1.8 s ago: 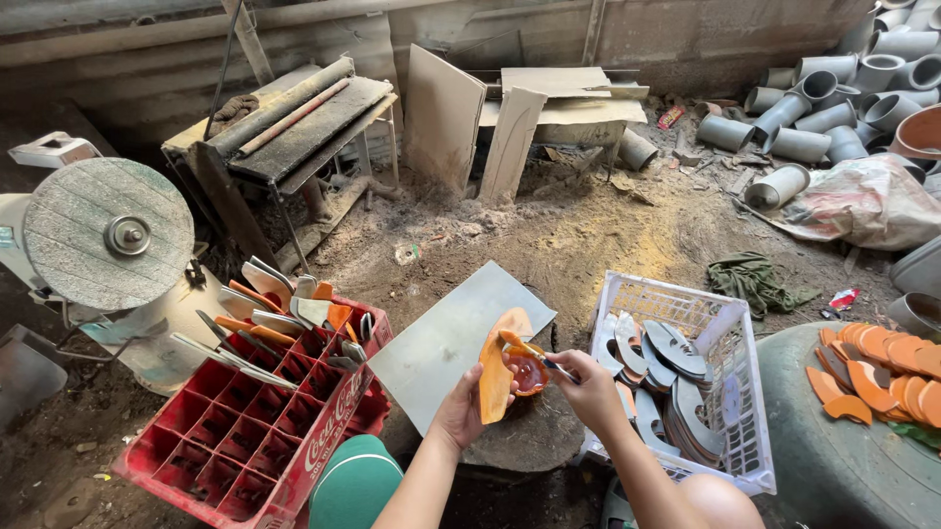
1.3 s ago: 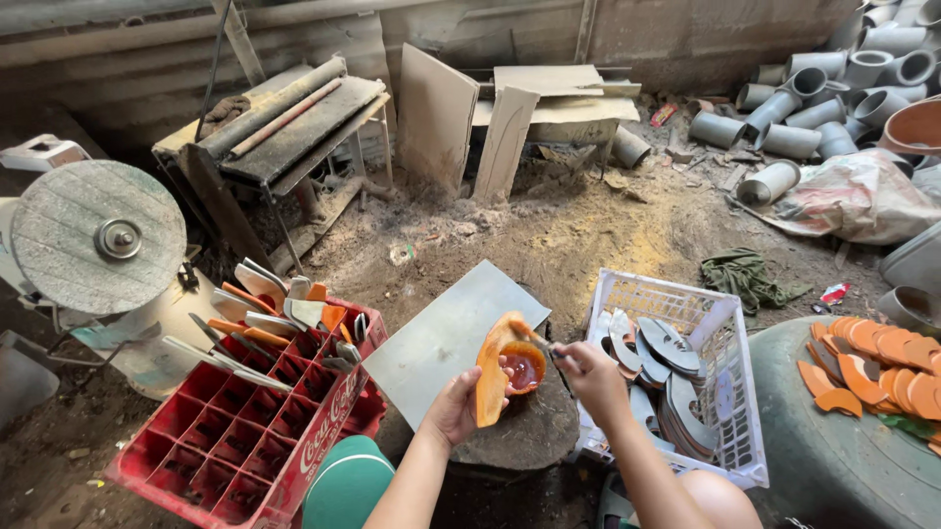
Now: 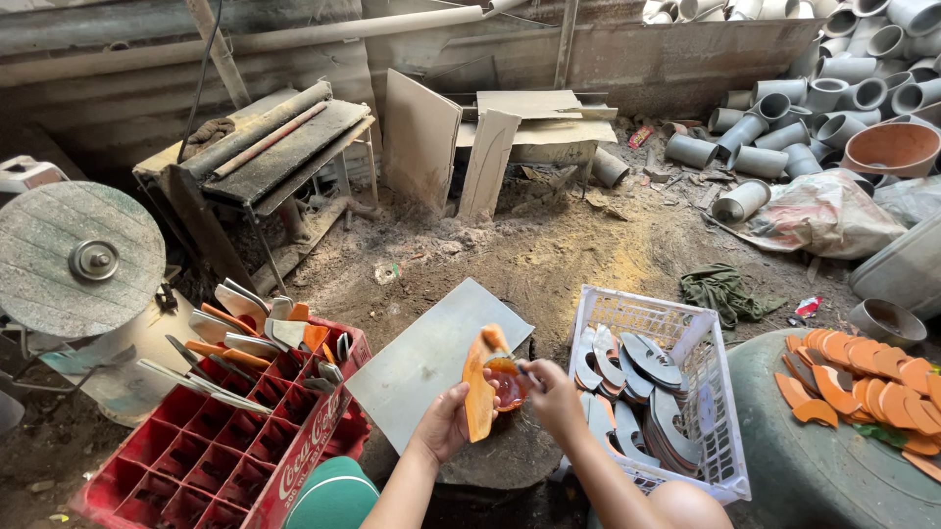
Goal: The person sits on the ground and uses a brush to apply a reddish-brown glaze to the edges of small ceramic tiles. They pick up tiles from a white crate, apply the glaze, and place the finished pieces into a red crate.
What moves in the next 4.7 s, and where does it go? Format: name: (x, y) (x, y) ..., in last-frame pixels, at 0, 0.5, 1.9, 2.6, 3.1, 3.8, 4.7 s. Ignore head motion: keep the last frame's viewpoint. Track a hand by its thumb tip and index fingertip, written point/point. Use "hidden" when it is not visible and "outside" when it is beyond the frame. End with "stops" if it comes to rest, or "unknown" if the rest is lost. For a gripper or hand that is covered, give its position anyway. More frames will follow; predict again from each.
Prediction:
blue and white toothbrush: (522, 369) (531, 364) (536, 347) (534, 356) (553, 347) (510, 369) (551, 344)
right hand: (523, 376)/(524, 367) (532, 377)/(535, 365) (533, 372)/(532, 366) (538, 375)/(539, 367) (555, 358)/(553, 347) (532, 374)/(530, 364) (555, 358)/(556, 347)

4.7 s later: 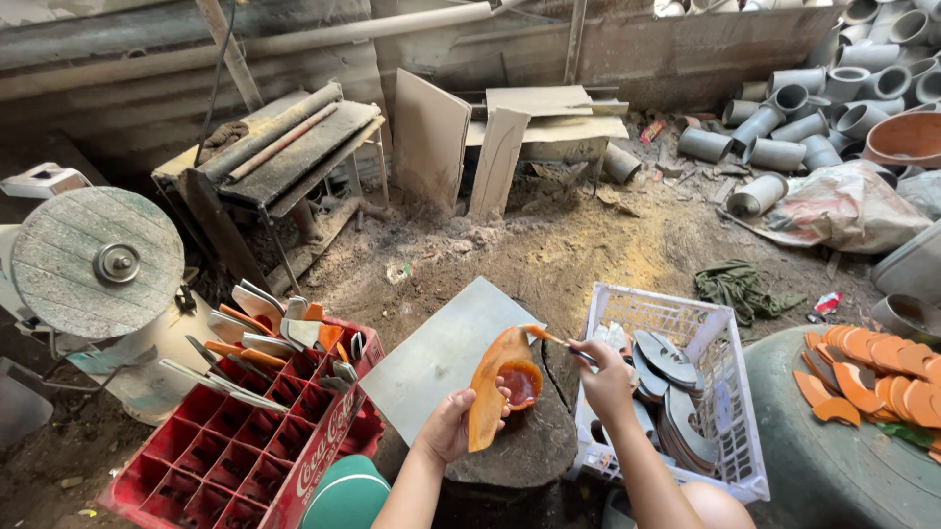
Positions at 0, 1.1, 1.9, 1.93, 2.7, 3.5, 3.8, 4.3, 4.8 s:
curved orange tile: (490, 388) (447, 352) (248, 379) (245, 386) (270, 385) (281, 382) (274, 380) (281, 385) (283, 378)
blue and white toothbrush: (566, 345) (544, 382) (531, 398) stops
left hand: (469, 391)/(499, 383) (442, 360)/(458, 354) (224, 398)/(224, 371) (226, 399)/(226, 374) (267, 391)/(276, 371) (279, 399)/(279, 367) (278, 395)/(284, 360) (296, 388)/(303, 355) (298, 386)/(302, 355)
right hand: (570, 359)/(572, 348) (562, 391)/(564, 382) (559, 407)/(558, 379) (560, 410)/(558, 377) (563, 401)/(567, 370) (571, 412)/(571, 393) (568, 418)/(568, 399) stops

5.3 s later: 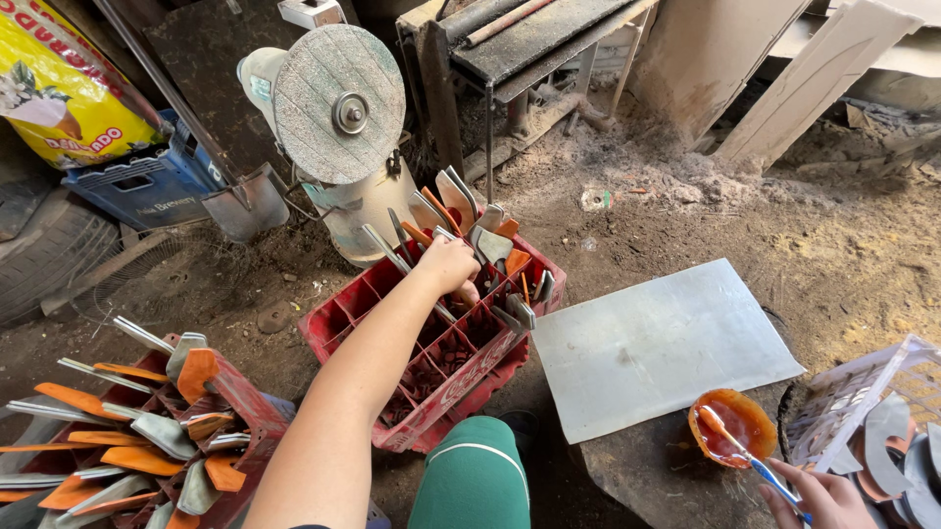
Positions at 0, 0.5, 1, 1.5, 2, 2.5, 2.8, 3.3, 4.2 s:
left hand: (473, 302)/(467, 283) (468, 259)/(461, 248) (465, 270)/(459, 259) (454, 262)/(446, 251) (468, 301)/(466, 284) (713, 404)/(727, 367) (743, 438)/(756, 411) (772, 414)/(783, 389) (781, 422)/(795, 390)
right hand: (760, 489)/(774, 464) (761, 491)/(777, 466) (759, 490)/(774, 466) (758, 489)/(771, 464) (779, 502)/(793, 475) (901, 486)/(925, 459) (872, 489)/(880, 476) (751, 521)/(764, 528) outside

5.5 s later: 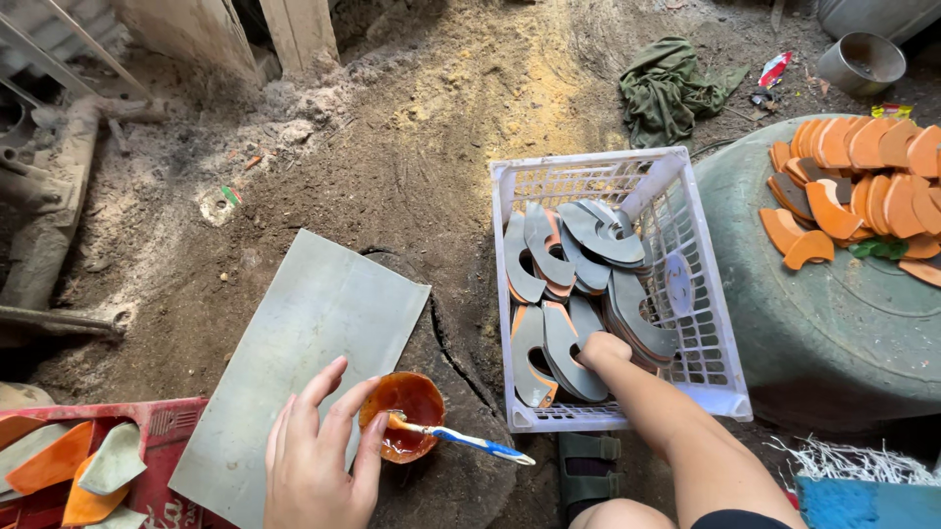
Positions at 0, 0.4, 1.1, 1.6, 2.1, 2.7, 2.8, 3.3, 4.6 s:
stack of curved gray tiles: (587, 319) (595, 322) (627, 340) (479, 306) (245, 452) (252, 448) (247, 429) (233, 380) (269, 438)
left hand: (383, 421)/(370, 380) (383, 424)/(371, 382) (332, 436)/(314, 398) (196, 451)/(172, 424) (60, 513)/(18, 487) (61, 489)/(21, 463) (64, 488)/(24, 463) (72, 474)/(40, 446) (268, 388)/(285, 364)
right hand: (587, 361)/(597, 358) (586, 359)/(603, 357) (613, 347)/(625, 364) (500, 343)/(478, 328) (305, 399)/(310, 403) (305, 375)/(313, 382) (309, 363)/(322, 366) (337, 336)/(358, 312) (312, 423)/(318, 411)

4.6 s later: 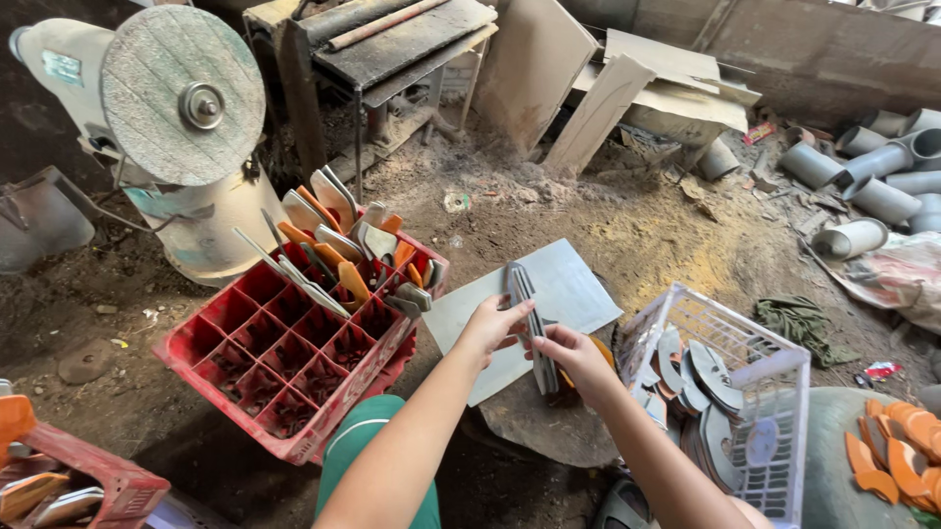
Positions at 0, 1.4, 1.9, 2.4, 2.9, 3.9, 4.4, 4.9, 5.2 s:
stack of curved gray tiles: (531, 326) (560, 326) (541, 303) (556, 309) (590, 321) stops
curved gray tile: hidden hidden (609, 302) (616, 305) (558, 322) (476, 317) (518, 333) (524, 325) (543, 330)
curved gray tile: hidden hidden hidden hidden hidden (535, 385) (607, 414) stops
left hand: (529, 304)/(525, 302) (506, 316)/(514, 310) (506, 271)/(499, 265) (514, 279)/(502, 269) (555, 340)/(555, 326) (450, 308)/(454, 294) (497, 321)/(496, 307) (510, 322)/(498, 298) (506, 306)/(507, 289)
right hand: (538, 341)/(530, 340) (552, 357)/(542, 340) (603, 347)/(605, 331) (613, 347)/(614, 334) (558, 359)/(558, 337) (496, 377)/(518, 363) (553, 375)/(533, 330) (518, 376)/(537, 344) (549, 372)/(527, 356)

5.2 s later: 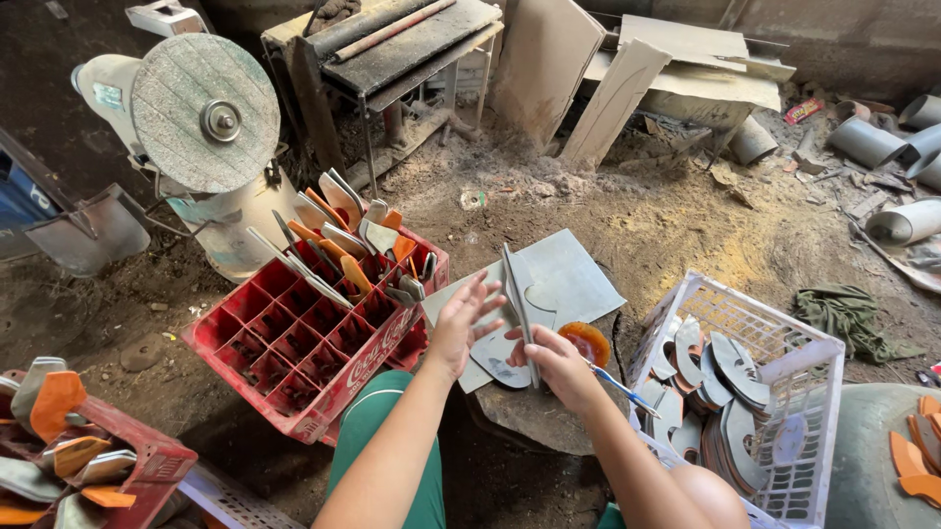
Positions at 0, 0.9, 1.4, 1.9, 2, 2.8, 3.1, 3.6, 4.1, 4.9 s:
blue and white toothbrush: (617, 385) (617, 385) (617, 385) (617, 385) (617, 385) hidden hidden hidden (599, 369) (639, 356)
curved gray tile: (519, 312) (508, 324) (505, 321) (531, 305) (538, 303) (585, 290) (596, 332) (599, 345) (553, 321) (557, 320)
left hand: (481, 289)/(487, 275) (496, 301)/(499, 280) (492, 300)/(484, 278) (532, 295)/(523, 252) (540, 296)/(531, 248) (556, 343)/(555, 308) (551, 370)/(565, 335) (577, 390)/(575, 349) (535, 365)/(531, 337) (533, 359)/(534, 329)
right hand: (523, 350)/(506, 337) (514, 371)/(498, 348) (520, 368)/(505, 342) (531, 338)/(520, 340) (540, 333)/(527, 330) (585, 313)/(561, 300) (644, 301)/(604, 294) (636, 300)/(610, 319) (608, 372)/(619, 364) (639, 370)/(648, 366)

